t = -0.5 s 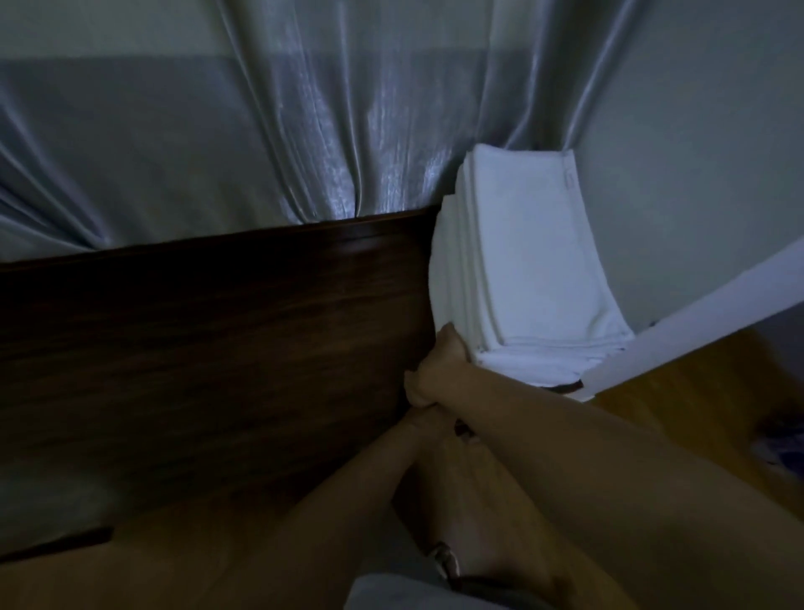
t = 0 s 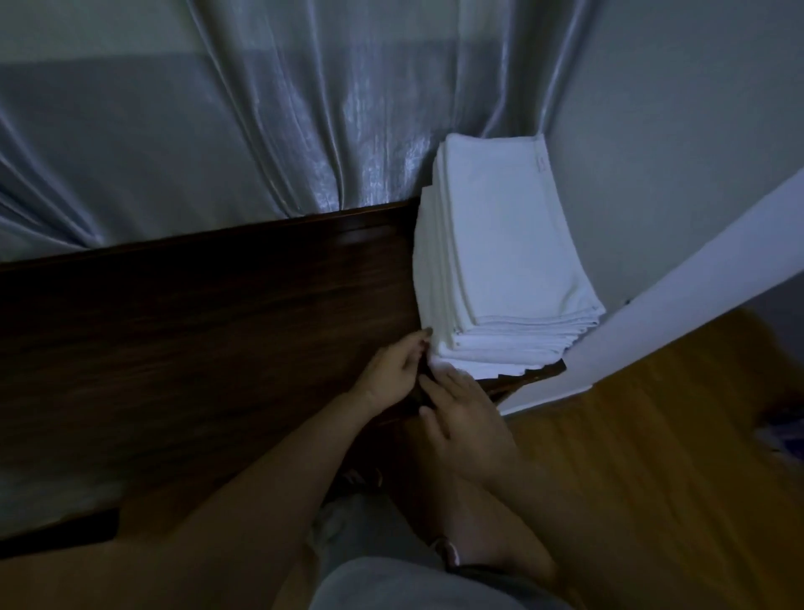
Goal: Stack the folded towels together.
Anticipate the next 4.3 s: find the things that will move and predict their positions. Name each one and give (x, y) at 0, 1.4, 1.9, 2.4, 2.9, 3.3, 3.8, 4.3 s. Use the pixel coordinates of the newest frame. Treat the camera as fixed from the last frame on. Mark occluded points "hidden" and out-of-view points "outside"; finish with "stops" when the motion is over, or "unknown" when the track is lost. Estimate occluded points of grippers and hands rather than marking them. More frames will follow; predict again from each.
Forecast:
stack of folded white towels: (502, 252) hidden hidden (516, 238) (519, 234) (519, 222) (521, 214) (510, 225)

